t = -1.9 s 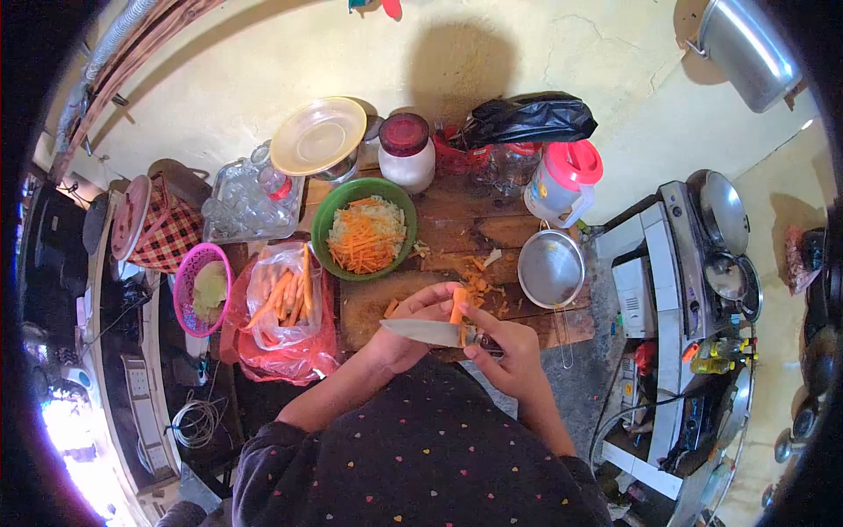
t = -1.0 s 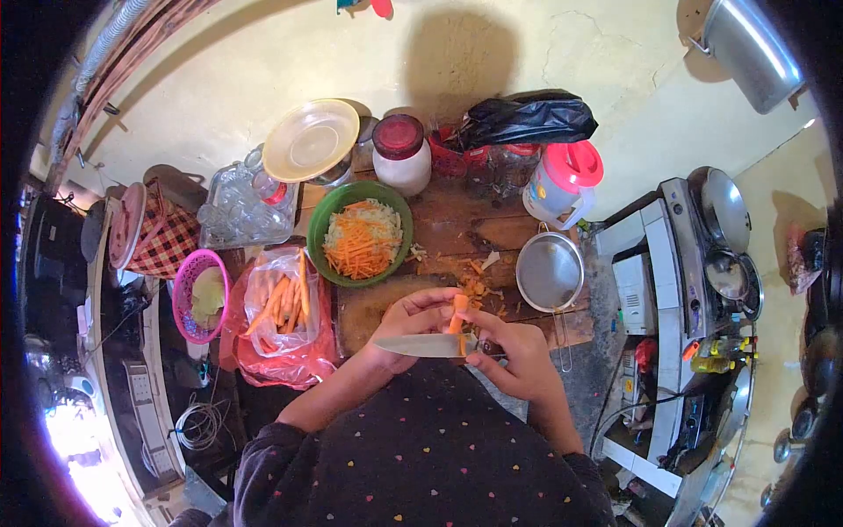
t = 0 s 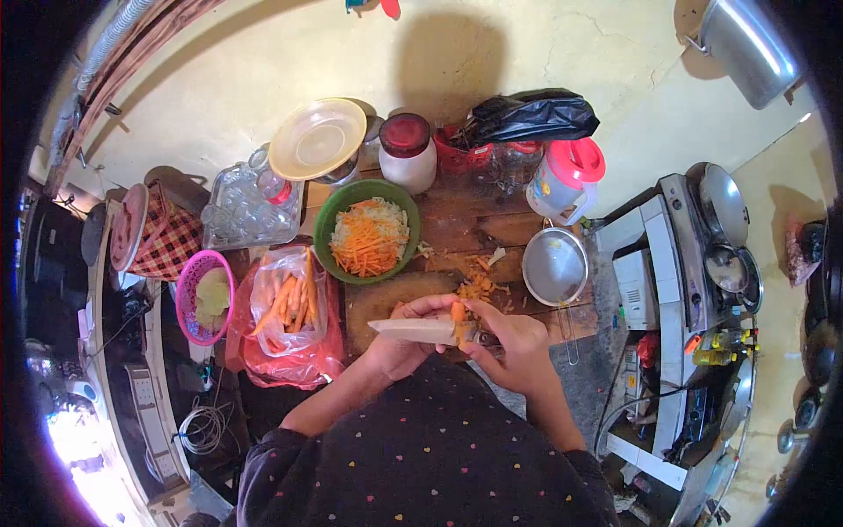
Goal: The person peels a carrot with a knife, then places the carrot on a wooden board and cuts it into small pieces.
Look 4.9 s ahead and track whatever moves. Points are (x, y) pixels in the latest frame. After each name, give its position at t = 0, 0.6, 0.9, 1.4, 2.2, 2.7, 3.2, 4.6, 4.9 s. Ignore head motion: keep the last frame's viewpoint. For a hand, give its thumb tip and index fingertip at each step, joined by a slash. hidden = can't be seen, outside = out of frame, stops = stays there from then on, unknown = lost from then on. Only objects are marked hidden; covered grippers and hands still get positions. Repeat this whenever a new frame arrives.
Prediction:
kitchen knife: (429, 331) (402, 325) (410, 307) (438, 283) (379, 348) (382, 342) (381, 335) (378, 360) (379, 350)
slender carrot piece: (458, 315) (431, 320) (428, 335) (423, 309) (408, 317) (409, 321) (407, 348) (405, 332) (408, 329)
left hand: (431, 312)/(453, 298) (412, 320)/(436, 302) (415, 324)/(434, 308) (406, 308)/(430, 288) (396, 319)/(410, 302) (395, 321)/(408, 312) (394, 342)/(414, 327) (392, 323)/(405, 318) (393, 323)/(406, 317)
right hand: (466, 347)/(477, 302) (438, 341)/(443, 305) (443, 326)/(449, 299) (460, 317)/(468, 285) (410, 363)/(411, 320) (413, 357)/(422, 311) (415, 355)/(423, 322) (407, 375)/(418, 321) (413, 368)/(421, 321)

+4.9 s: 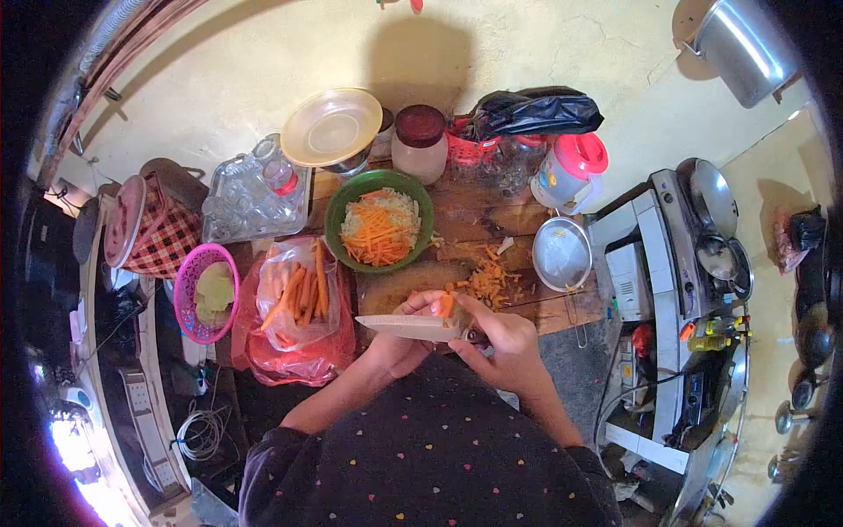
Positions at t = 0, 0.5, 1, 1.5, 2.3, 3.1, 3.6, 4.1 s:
kitchen knife: (423, 328) (425, 319) (451, 281) (470, 270) (439, 339) (445, 320) (470, 284) (479, 298)
slender carrot piece: (447, 307) (445, 312) (459, 317) (462, 313) (460, 313) (464, 348) (464, 318) (471, 327)
left hand: (432, 301)/(444, 296) (434, 302)/(449, 301) (444, 311)/(461, 294) (451, 307)/(468, 291) (447, 313)/(459, 299) (453, 333)/(465, 317) (453, 332)/(450, 305) (459, 335)/(467, 318)
right hand: (456, 344)/(466, 296) (457, 335)/(465, 296) (476, 315)/(483, 287) (488, 305)/(492, 280) (468, 352)/(481, 295) (475, 339)/(484, 307) (479, 323)/(479, 308) (477, 324)/(479, 303)

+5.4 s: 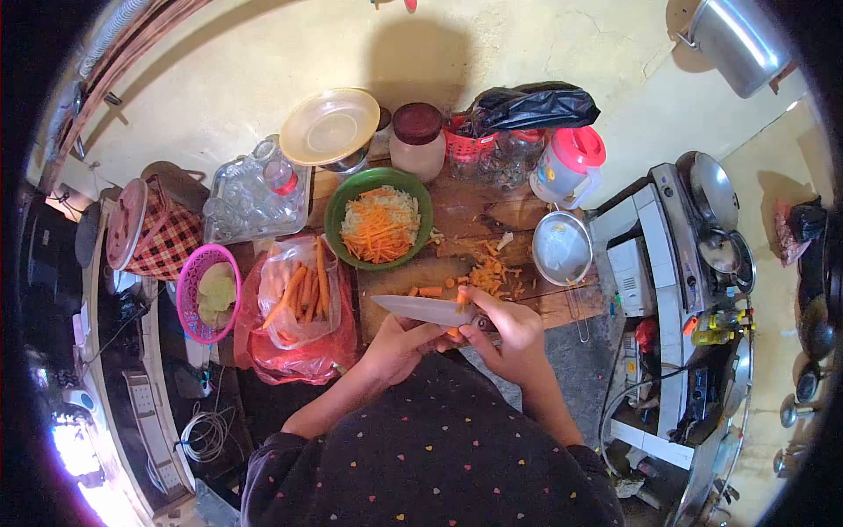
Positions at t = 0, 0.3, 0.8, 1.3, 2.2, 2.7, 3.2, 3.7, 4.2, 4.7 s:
kitchen knife: (436, 311) (440, 300) (441, 303) (441, 309) (447, 297) (507, 262) (458, 298) (425, 315) (430, 301) (503, 272)
slender carrot piece: (458, 316) (459, 326) (462, 319) (466, 304) (468, 317) (435, 296) (413, 296) (440, 299) (441, 312) (421, 292)
left hand: (443, 325)/(452, 304) (444, 324)/(455, 310) (445, 320)/(453, 302) (443, 317)/(452, 300) (453, 326)/(455, 307) (428, 301)/(434, 284) (411, 304)/(413, 290) (431, 306)/(449, 291) (432, 311)/(448, 297) (421, 299)/(424, 285)
right hand: (466, 326)/(473, 290) (470, 321)/(476, 290) (473, 322)/(479, 280) (473, 328)/(477, 294) (477, 318)/(482, 293) (518, 291)/(532, 270) (475, 317)/(483, 294) (451, 332)/(459, 290) (459, 321)/(468, 291) (508, 284)/(518, 270)

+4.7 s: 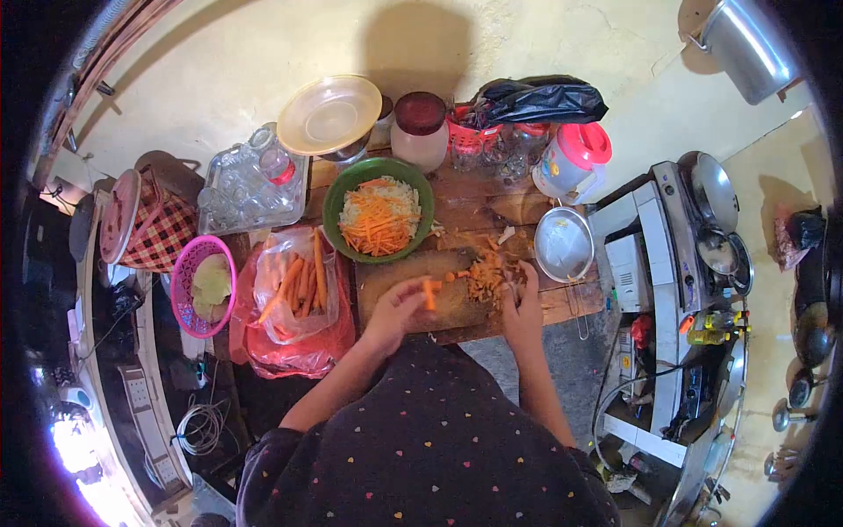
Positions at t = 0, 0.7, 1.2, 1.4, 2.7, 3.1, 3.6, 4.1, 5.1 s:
kitchen knife: (507, 270) (496, 296) (498, 276) (479, 280) (458, 338) (457, 329) (453, 339) stops
slender carrot piece: (429, 295) (380, 289) (401, 298) (412, 303) stops
thick carrot piece: (412, 288) (412, 288) (410, 287) (417, 283) (491, 311) (490, 311) (487, 312) stops
left hand: (423, 296)/(426, 281) (391, 290)/(386, 277) (410, 289)/(405, 283) (411, 282)/(413, 273) (472, 306)/(484, 293) (467, 313)/(480, 298) stops
right hand: (513, 282)/(523, 268) (493, 306)/(502, 307) (501, 303)/(514, 299) (491, 309)/(504, 293) (484, 356)/(491, 320) (480, 351)/(489, 320) (481, 358)/(489, 322) (484, 358)/(491, 326) (481, 361)/(503, 299)

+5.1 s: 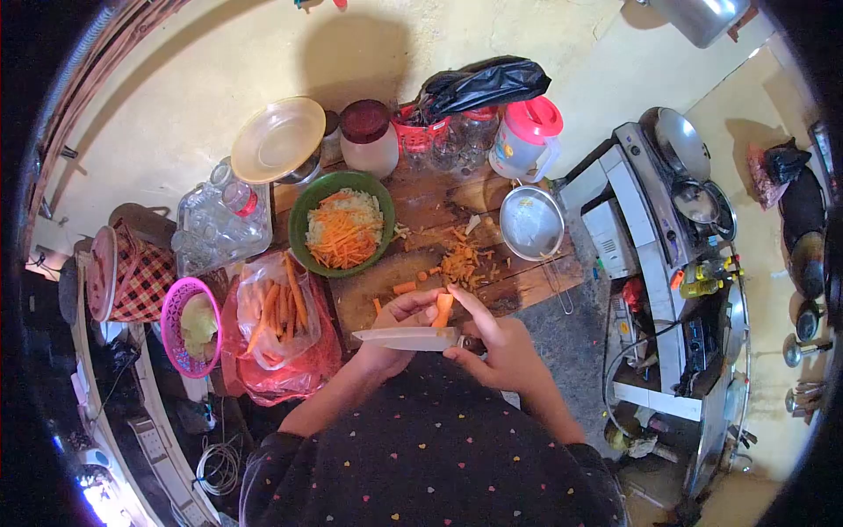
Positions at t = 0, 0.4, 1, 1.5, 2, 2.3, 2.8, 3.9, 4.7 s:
kitchen knife: (419, 339) (423, 320) (462, 262) (437, 305) (421, 338) (426, 337) (428, 335) (422, 308) (416, 309)
thick carrot piece: (443, 311) (445, 318) (444, 314) (441, 307) (443, 310) (448, 313) (452, 315) (443, 290) (440, 288)
left hand: (428, 310)/(439, 294) (430, 321)/(446, 300) (430, 312)/(443, 297) (421, 302)/(436, 286) (431, 310)/(442, 290) (436, 316)/(447, 298) (434, 324)/(448, 303) (429, 294)/(443, 274) (425, 295)/(440, 275)
right hand: (450, 354)/(460, 289) (453, 338)/(460, 297) (483, 292)/(494, 274) (464, 325)/(469, 280) (454, 352)/(452, 310) (459, 352)/(458, 312) (464, 348)/(464, 311) (458, 326)/(459, 283) (448, 322)/(458, 271)

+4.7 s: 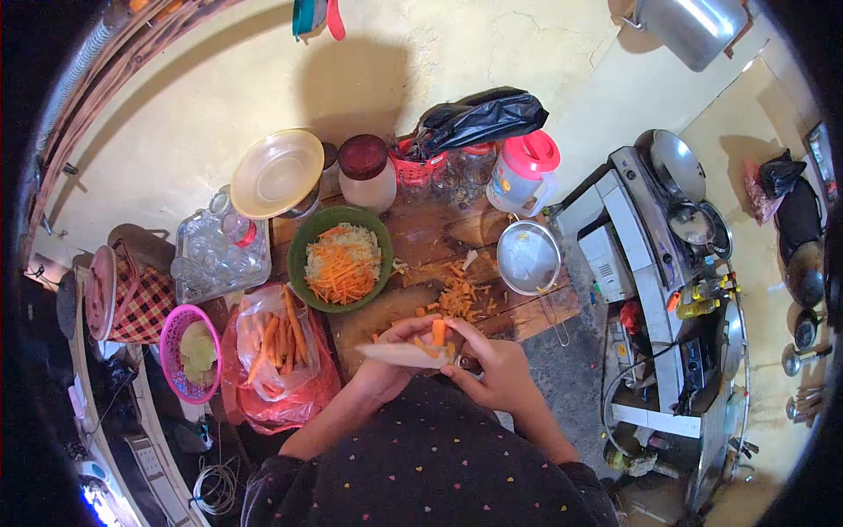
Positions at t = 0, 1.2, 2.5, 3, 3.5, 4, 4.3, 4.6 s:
kitchen knife: (415, 356) (435, 325) (448, 327) (421, 355) (420, 357) (418, 361) stops
thick carrot piece: (439, 333) (442, 353) (438, 318) (440, 318) (442, 322) (442, 324) stops
left hand: (424, 341)/(438, 320) (432, 348)/(442, 333) (428, 325)/(431, 299) (429, 322)/(433, 300) (428, 325)/(433, 304) (432, 331)/(438, 305) stops
right hand: (446, 368)/(456, 319) (461, 348)/(472, 324) (460, 359)/(470, 322) (450, 376)/(456, 336) (453, 377)/(461, 340) (450, 380)/(456, 342) stops

